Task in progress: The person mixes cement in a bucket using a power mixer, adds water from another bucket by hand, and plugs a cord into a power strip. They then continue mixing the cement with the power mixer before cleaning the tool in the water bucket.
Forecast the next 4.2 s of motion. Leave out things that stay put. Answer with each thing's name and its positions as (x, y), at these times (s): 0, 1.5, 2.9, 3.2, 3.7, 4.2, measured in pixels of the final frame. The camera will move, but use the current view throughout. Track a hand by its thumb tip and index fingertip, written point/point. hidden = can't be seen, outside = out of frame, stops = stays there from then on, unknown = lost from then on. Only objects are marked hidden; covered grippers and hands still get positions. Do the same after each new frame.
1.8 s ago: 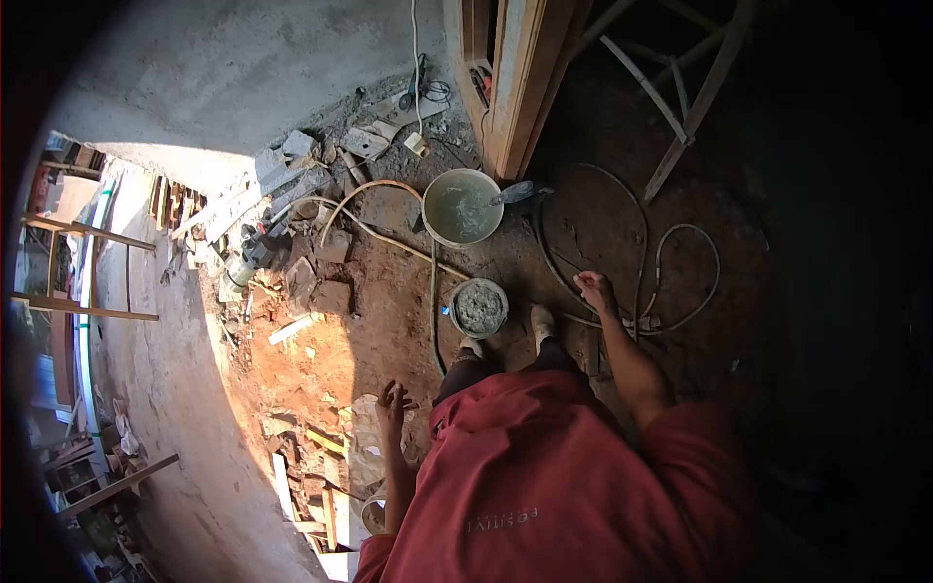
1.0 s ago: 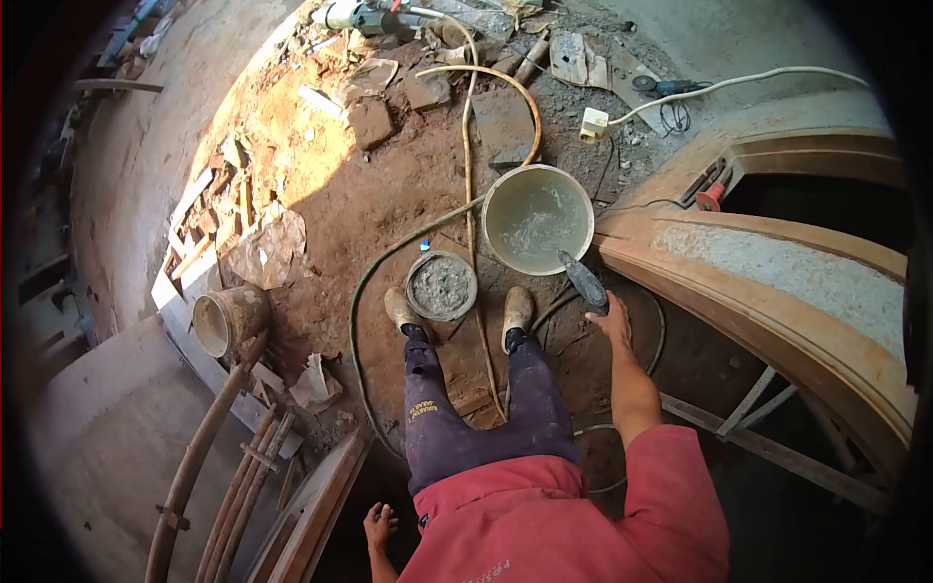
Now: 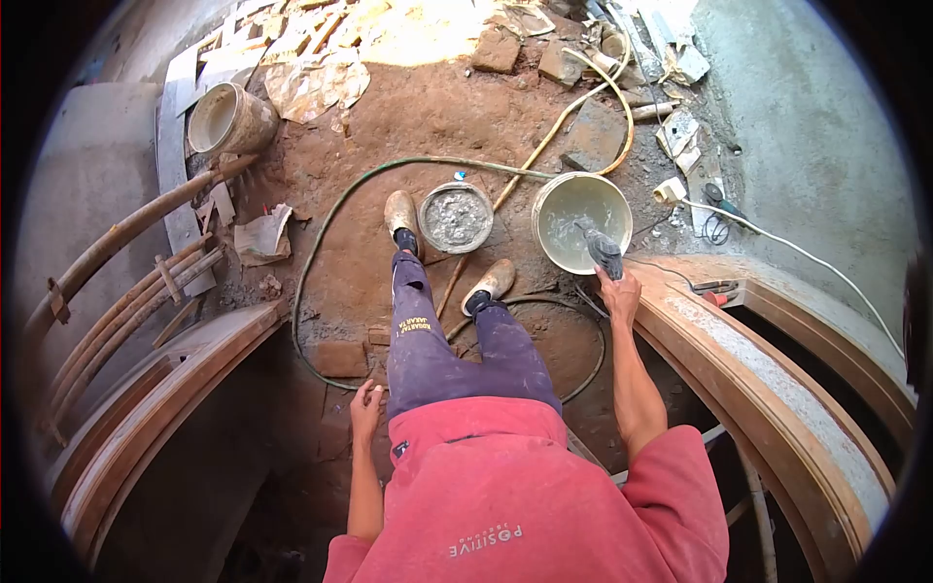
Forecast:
gray power mixer drill: (604, 252) (457, 242) (461, 250) (457, 246) (464, 239) (449, 253)
left hand: (379, 384)/(373, 375) (401, 340)/(360, 321) (414, 331)/(376, 344) stops
right hand: (598, 264)/(611, 269) (458, 259)/(477, 253) (470, 264)/(481, 252) (466, 260)/(478, 248) (472, 253)/(482, 240) (460, 271)/(470, 259)

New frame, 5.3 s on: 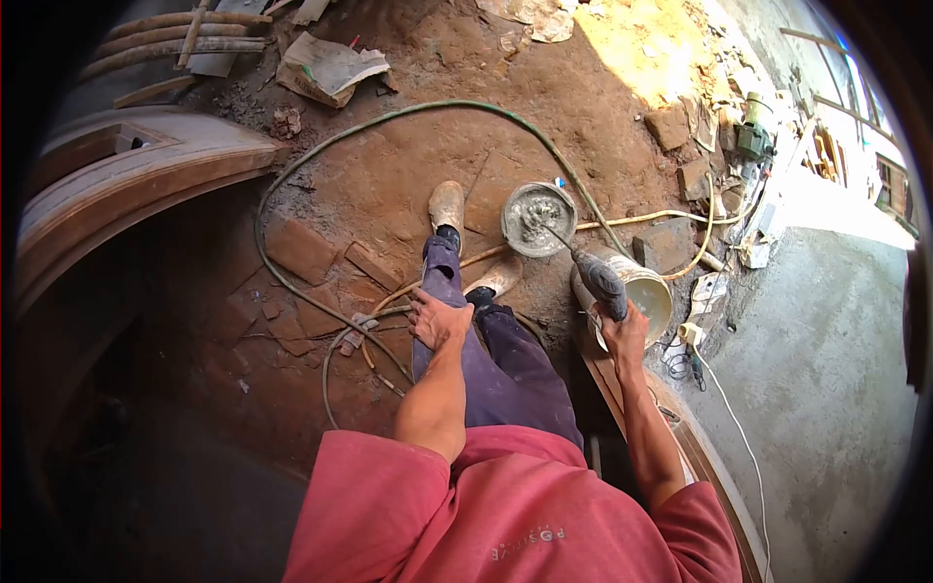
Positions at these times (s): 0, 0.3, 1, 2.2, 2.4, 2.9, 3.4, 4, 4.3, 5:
gray power mixer drill: (602, 283) (605, 296) (573, 261) (609, 299) (607, 287) (594, 258) (577, 278) (606, 296) (579, 266) (596, 289)
right hand: (600, 302)/(613, 298) (600, 313)/(613, 312) (569, 275)/(580, 270) (605, 316)/(615, 310) (605, 304)/(614, 299) (591, 273)/(603, 270) (576, 296)/(587, 287) (604, 313)/(615, 308) (582, 283)/(592, 272) (600, 307)/(608, 291)

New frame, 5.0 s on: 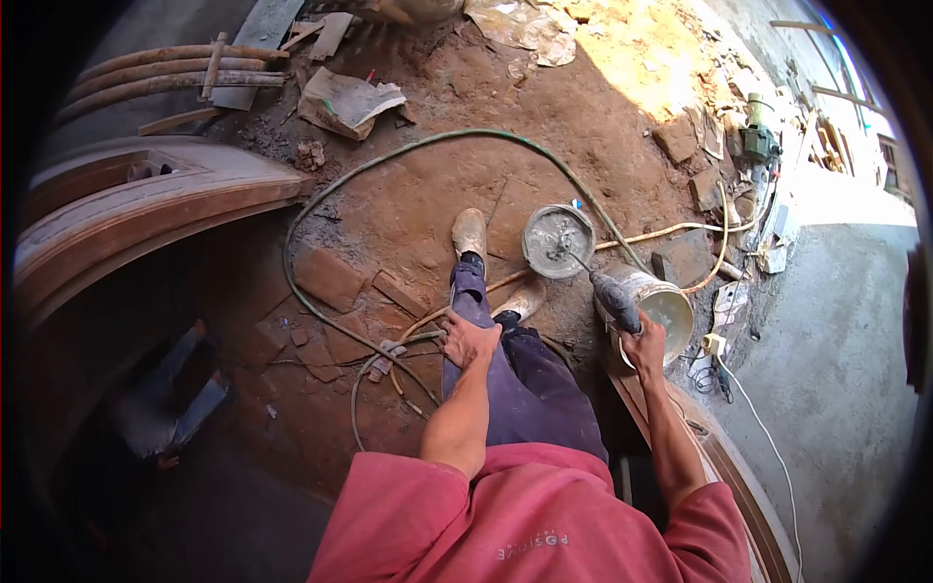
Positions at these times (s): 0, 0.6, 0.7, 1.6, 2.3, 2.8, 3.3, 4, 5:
gray power mixer drill: (615, 302) (608, 298) (614, 307) (609, 311) (631, 304) (615, 280) (602, 276) (603, 293) (604, 311)
right hand: (620, 319)/(626, 303) (613, 320)/(619, 304) (618, 327)/(625, 311) (606, 326)/(616, 325) (625, 319)/(633, 318) (613, 296)/(623, 294) (600, 294)/(610, 292) (606, 312)/(612, 302) (612, 333)/(616, 317)

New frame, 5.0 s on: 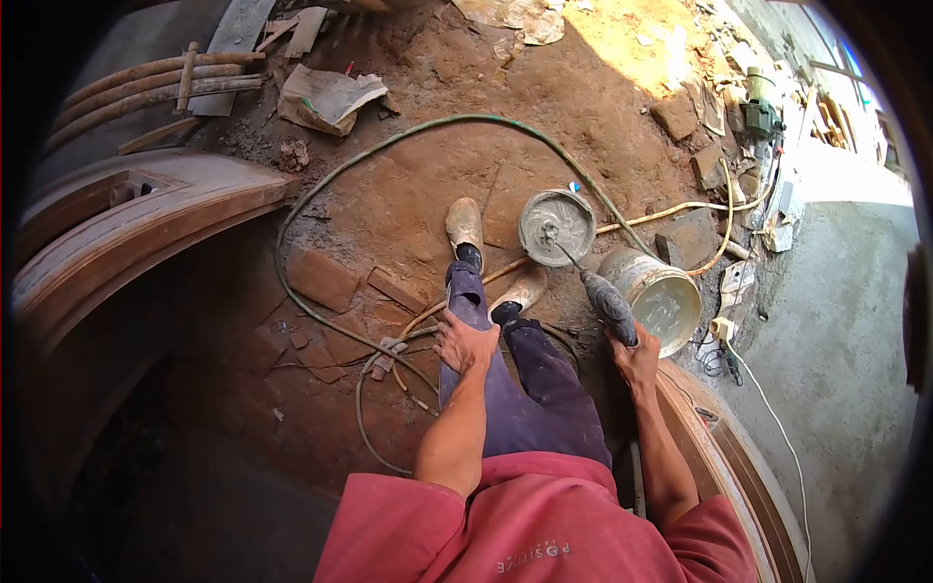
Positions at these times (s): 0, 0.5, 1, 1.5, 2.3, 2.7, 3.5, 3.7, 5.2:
gray power mixer drill: (608, 306) (611, 286) (604, 253) (605, 247) (619, 250) (623, 279) (622, 287) (616, 269) (582, 273)
right hand: (617, 329)/(621, 312) (609, 305)/(619, 300) (601, 269)/(613, 266) (606, 262)/(619, 262) (619, 265)/(632, 262) (631, 299)/(639, 279) (631, 308)/(637, 286) (620, 289)/(626, 276) (589, 294)/(596, 278)

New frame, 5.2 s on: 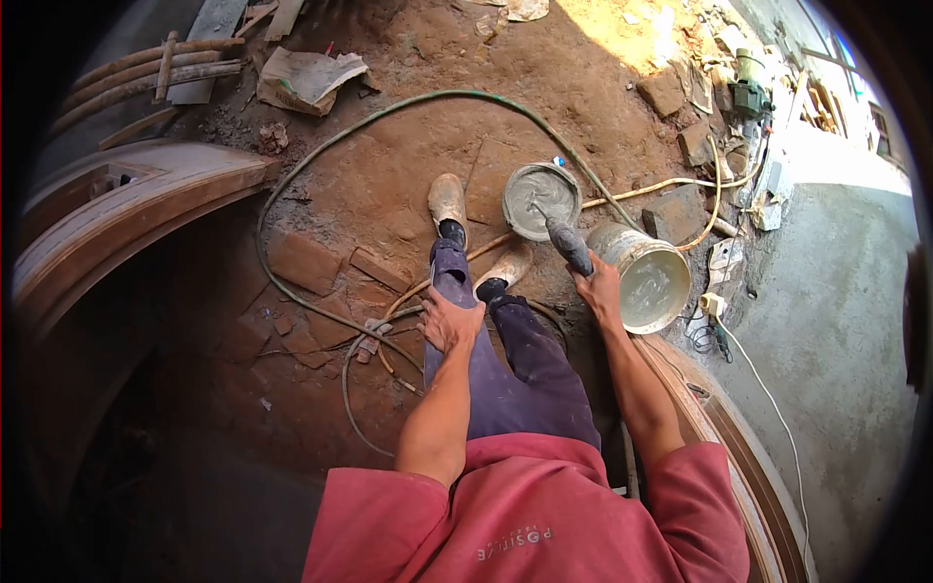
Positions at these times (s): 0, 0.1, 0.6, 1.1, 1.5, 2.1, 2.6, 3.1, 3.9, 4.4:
gray power mixer drill: (569, 245) (566, 245) (578, 240) (579, 242) (580, 243) (577, 244) (569, 252) (569, 250) (605, 279) (626, 272)
left hand: (481, 303)/(430, 286) (478, 305)/(428, 287) (478, 301)/(425, 285) (478, 303)/(425, 289) (479, 303)/(426, 289) (517, 279)/(484, 252) (574, 253)/(564, 269) (574, 252)/(564, 265) (617, 266)/(592, 242) (636, 271)/(619, 237)
right hand: (577, 266)/(584, 250) (573, 264)/(579, 248) (577, 257)/(592, 257) (576, 259)/(594, 264) (577, 257)/(595, 263) (568, 261)/(583, 261) (569, 279)/(573, 277) (571, 278)/(575, 278) (603, 316)/(619, 308) (641, 304)/(626, 313)

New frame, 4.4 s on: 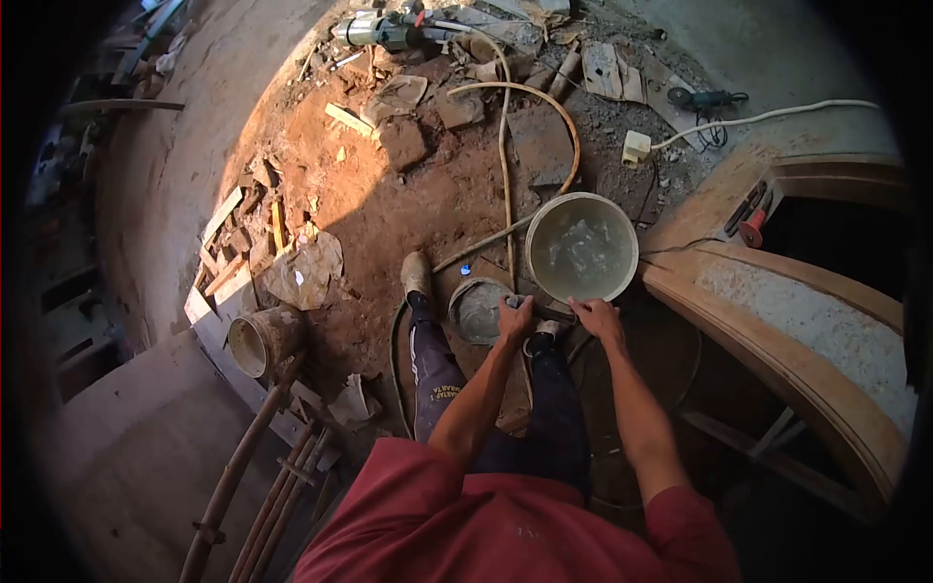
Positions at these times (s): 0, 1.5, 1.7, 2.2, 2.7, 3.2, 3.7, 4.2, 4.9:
gray power mixer drill: (528, 308) (480, 371) (486, 358) (547, 284) stops
black power cord: (682, 246) (682, 246) (682, 246) (682, 246) (682, 246) (682, 246) (682, 246) (666, 250) (686, 282)
left hand: (532, 294)/(504, 290) (486, 382)/(468, 369) (494, 367)/(477, 353) (543, 268)/(519, 269) (552, 260)/(528, 264) (523, 241)/(499, 234) (417, 273)/(398, 266) (403, 285)/(398, 284) (468, 152)/(462, 160)
right hand: (570, 298)/(583, 305) (499, 303)/(496, 307) (507, 305)/(510, 299) (642, 361)/(647, 373) (680, 431)/(704, 422) (621, 477)/(647, 467) (593, 552)/(591, 541) (651, 296)/(667, 271) (695, 224)/(701, 247)

